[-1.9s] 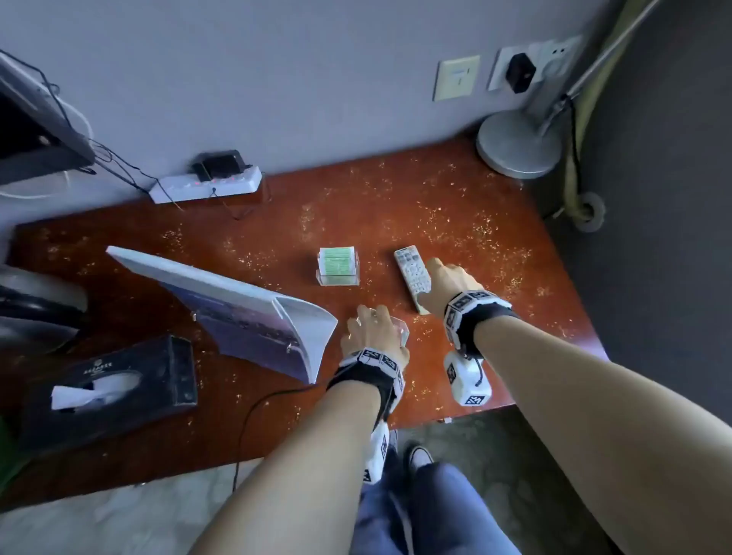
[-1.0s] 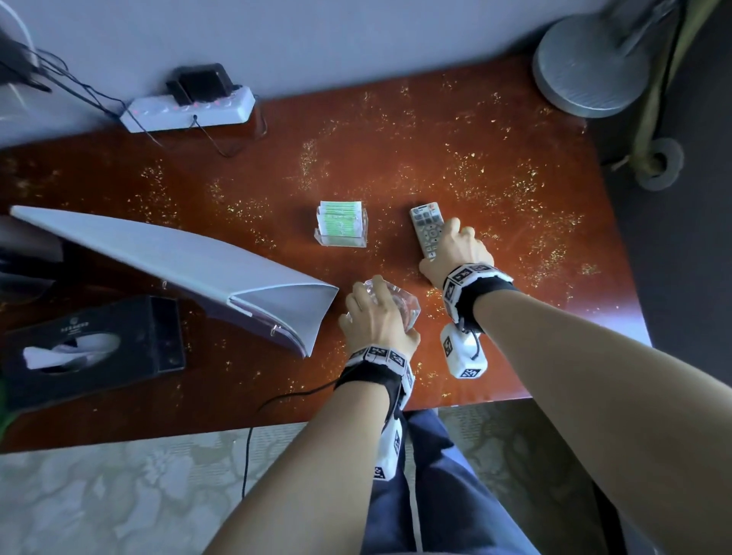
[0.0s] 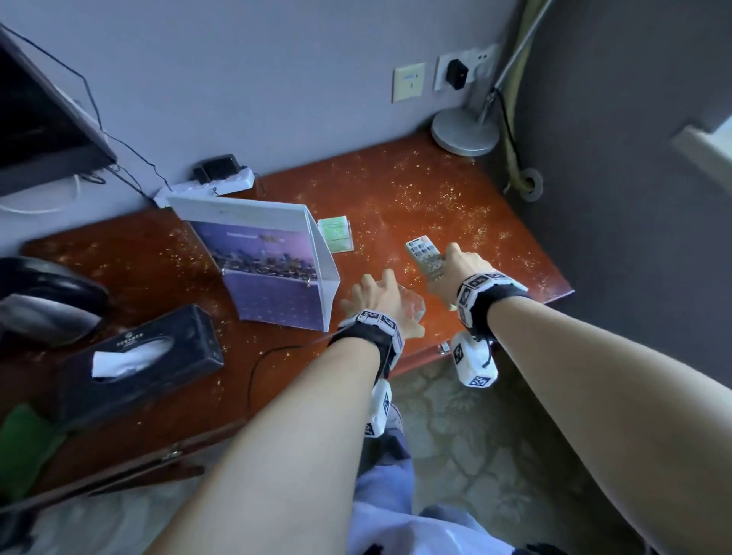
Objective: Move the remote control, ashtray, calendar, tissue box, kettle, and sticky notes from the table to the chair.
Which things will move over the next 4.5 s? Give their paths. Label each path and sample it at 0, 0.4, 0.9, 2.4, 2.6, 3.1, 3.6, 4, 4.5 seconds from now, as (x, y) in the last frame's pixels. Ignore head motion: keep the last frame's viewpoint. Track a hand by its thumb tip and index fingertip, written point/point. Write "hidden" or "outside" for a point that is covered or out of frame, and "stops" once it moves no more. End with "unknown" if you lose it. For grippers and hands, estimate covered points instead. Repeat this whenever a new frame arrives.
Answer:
grey remote control: (429, 260) (364, 336) (46, 392) outside outside outside outside outside outside
clear glass ashtray: (403, 306) (316, 401) (11, 483) outside outside outside outside outside outside
left hand: (419, 333)/(390, 282) (338, 442)/(302, 375) (26, 529)/outside outside outside outside outside outside outside
right hand: (428, 284)/(448, 262) (368, 372)/(390, 338) (49, 436)/(83, 393) outside outside outside outside outside outside

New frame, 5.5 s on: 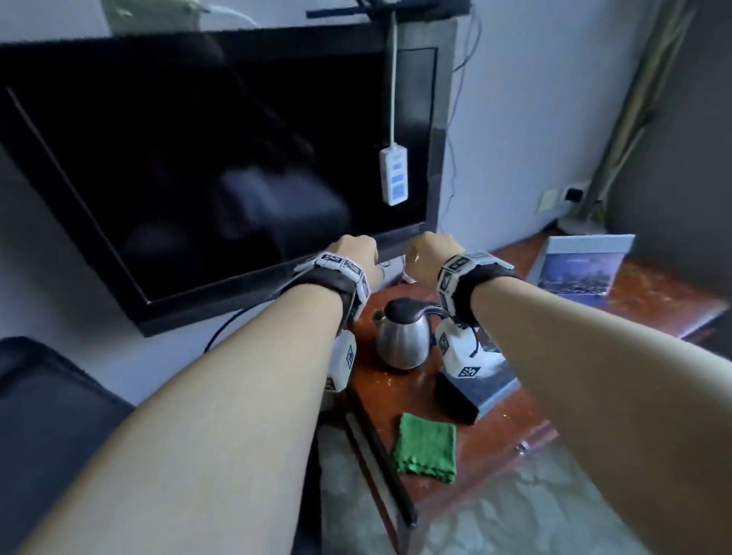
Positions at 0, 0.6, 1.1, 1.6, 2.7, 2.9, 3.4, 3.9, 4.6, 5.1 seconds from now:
purple desk calendar: (581, 272) (581, 272) (581, 272) (581, 272) (579, 275) (592, 264) (660, 251) (669, 336) (352, 408) (244, 430)
black tissue box: (486, 383) (486, 383) (486, 383) (486, 383) (488, 357) (499, 339) (531, 314) (529, 386) (235, 513) (165, 533)
left hand: (377, 272)/(374, 267) (556, 315)/(548, 306) (559, 280)/(542, 272) (530, 340)/(497, 318) (521, 369)/(492, 319) (533, 354)/(502, 303) (566, 342)/(532, 281) (572, 432)/(518, 339) outside/(223, 457) outside/(148, 486)
right hand: (415, 263)/(412, 268) (668, 313)/(669, 322) (630, 241)/(619, 232) (577, 242)/(574, 241) (585, 240)/(576, 239) (602, 225)/(591, 224) (682, 195)/(667, 196) (674, 250)/(666, 251) (359, 329)/(353, 328) (243, 375)/(245, 370)

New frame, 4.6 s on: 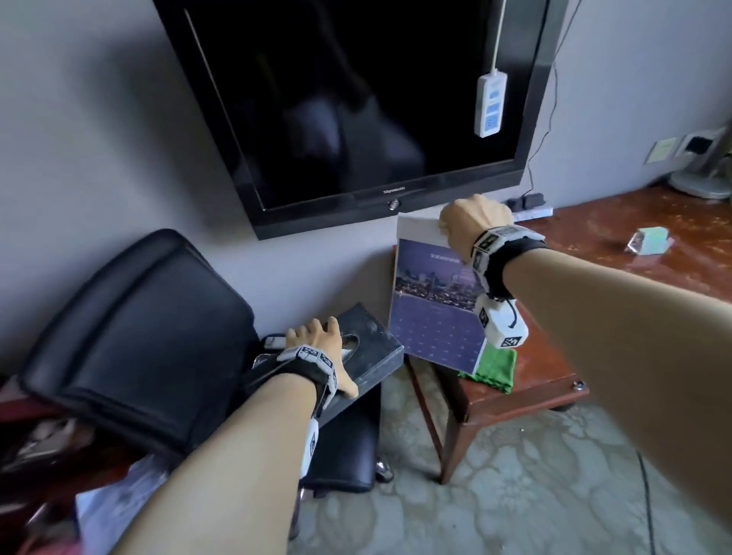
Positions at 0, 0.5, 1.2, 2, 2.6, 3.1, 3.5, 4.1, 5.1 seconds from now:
purple desk calendar: (440, 294) (349, 318) (319, 331) stops
black tissue box: (337, 360) (280, 374) (279, 384) (265, 399) (259, 404) (253, 402) stops
left hand: (353, 394)/(331, 319) (282, 398)/(269, 340) (281, 400)/(271, 359) (273, 415)/(258, 377) (277, 422)/(250, 391) (273, 413)/(240, 392) (272, 412)/(236, 393) (274, 397)/(257, 391) (476, 310)/(471, 306)
right hand: (457, 228)/(449, 230) (344, 268)/(345, 267) (315, 296)/(311, 298) (303, 310)/(300, 302) (291, 381)/(286, 381) (283, 377)/(278, 372) (281, 376)/(274, 373) (302, 372)/(294, 373) (580, 319)/(575, 326)

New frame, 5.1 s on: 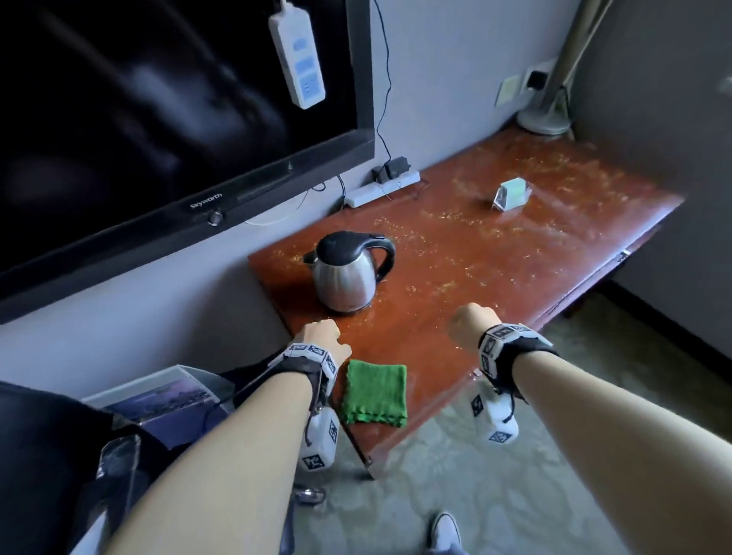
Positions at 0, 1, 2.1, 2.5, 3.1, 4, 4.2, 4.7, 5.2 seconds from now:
steel electric kettle: (345, 271) (345, 271) (345, 271) (345, 271) (345, 271) (338, 266) (341, 263) (354, 216) (395, 233)
green sticky notes in clear holder: (512, 193) (512, 193) (504, 195) (503, 195) (437, 215) (426, 214) (430, 208) (449, 202) (483, 233)
left hand: (342, 348)/(336, 342) (454, 239)/(450, 236) (465, 234)/(460, 237) (456, 236)/(447, 239) (400, 269)/(392, 275) (382, 242)/(375, 262) (381, 242)/(386, 262) (402, 223)/(396, 241) (448, 251)/(433, 265)
right hand: (456, 329)/(453, 334) (536, 219)/(538, 226) (503, 201)/(509, 182) (505, 200)/(509, 185) (439, 222)/(441, 202) (433, 222)/(428, 200) (435, 216)/(432, 193) (450, 209)/(452, 186) (489, 233)/(485, 212)

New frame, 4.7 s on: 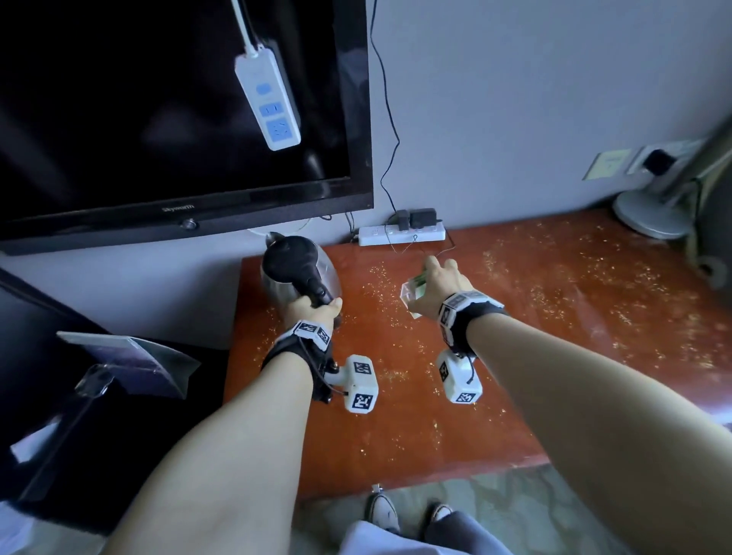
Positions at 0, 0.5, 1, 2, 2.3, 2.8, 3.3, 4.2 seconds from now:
steel electric kettle: (297, 272) (296, 316) (129, 426) outside (9, 451) (55, 429) (76, 426) (86, 428)
green sticky notes in clear holder: (416, 292) (420, 353) (268, 433) (45, 448) (75, 437) (119, 441) (121, 443) (130, 453)
left hand: (342, 298)/(332, 314) (340, 362)/(326, 367) (173, 490)/(162, 501) outside (0, 501)/outside (44, 478)/(48, 470) (58, 477)/(62, 467) (76, 477)/(75, 472)
right hand: (406, 302)/(426, 275) (415, 357)/(431, 327) (254, 431)/(280, 402) (35, 462)/(63, 422) (70, 451)/(94, 416) (115, 450)/(133, 424) (116, 452)/(133, 429) (128, 473)/(137, 441)

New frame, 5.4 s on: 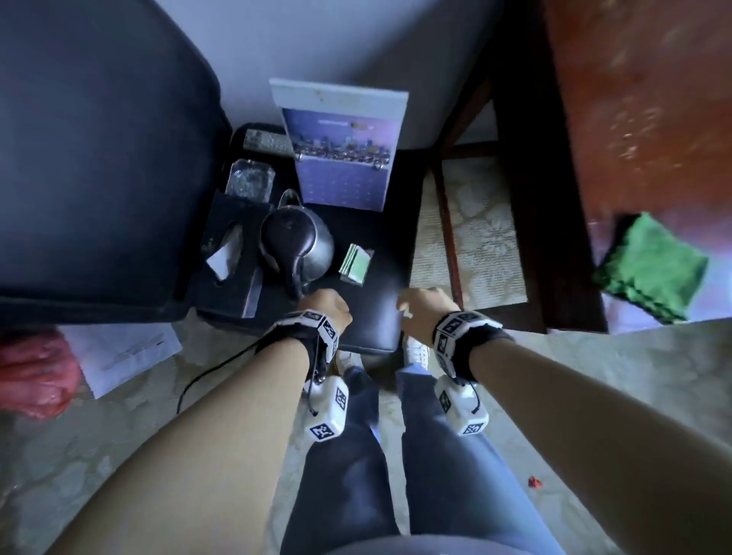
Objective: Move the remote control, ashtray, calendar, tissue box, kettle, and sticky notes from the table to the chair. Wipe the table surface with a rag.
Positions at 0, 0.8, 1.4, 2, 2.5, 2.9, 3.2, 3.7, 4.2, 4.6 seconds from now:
green rag: (653, 268) (653, 268) (653, 268) (648, 276) outside outside outside outside outside outside
left hand: (344, 317)/(348, 322) (675, 296)/(698, 307) (680, 226)/(693, 214) (633, 237)/(654, 227) outside outside outside outside outside outside
right hand: (410, 318)/(399, 306) outside (719, 261)/(713, 238) (684, 272)/(690, 252) outside outside outside outside outside outside

